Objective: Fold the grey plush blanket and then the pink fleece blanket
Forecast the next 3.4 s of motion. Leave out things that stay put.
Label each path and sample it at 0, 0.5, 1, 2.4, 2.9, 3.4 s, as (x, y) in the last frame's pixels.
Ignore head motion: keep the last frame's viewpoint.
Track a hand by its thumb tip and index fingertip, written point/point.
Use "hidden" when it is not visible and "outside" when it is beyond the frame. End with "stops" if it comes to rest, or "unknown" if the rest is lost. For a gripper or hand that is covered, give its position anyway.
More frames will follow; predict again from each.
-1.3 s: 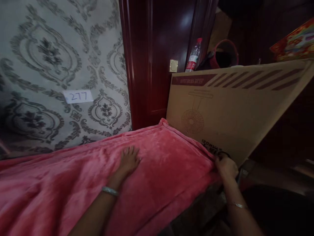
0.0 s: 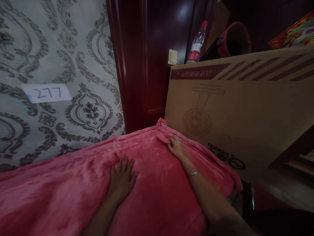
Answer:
pink fleece blanket: (84, 197) (86, 197) (86, 200) stops
right hand: (168, 144)/(167, 141) (167, 137)/(171, 139) (165, 135)/(164, 135) (167, 136)/(166, 136) (169, 135)/(169, 131) (171, 135)/(171, 135)

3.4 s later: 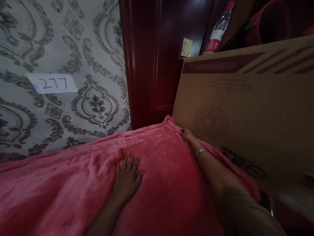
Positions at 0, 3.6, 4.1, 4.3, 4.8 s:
pink fleece blanket: (91, 193) (101, 219) (108, 211) (100, 222) (102, 214)
left hand: (140, 171)/(138, 159) outside/(5, 225) unknown
right hand: (179, 132)/(178, 132) (155, 150)/(147, 145) (154, 149)/(151, 147) (153, 148)/(154, 149) (155, 142)/(155, 144)

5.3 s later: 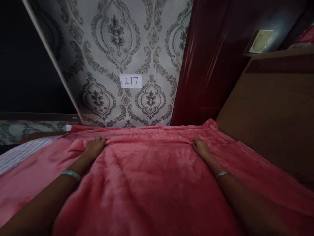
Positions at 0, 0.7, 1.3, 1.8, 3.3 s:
pink fleece blanket: (150, 176) (160, 192) (162, 197) (157, 194) (160, 198)
left hand: (104, 143)/(106, 140) (34, 209)/(50, 194) outside/(68, 210) outside/(19, 235) outside
right hand: (193, 142)/(191, 141) (208, 196)/(202, 186) (214, 204)/(209, 194) (214, 204)/(208, 193) outside/(152, 230)

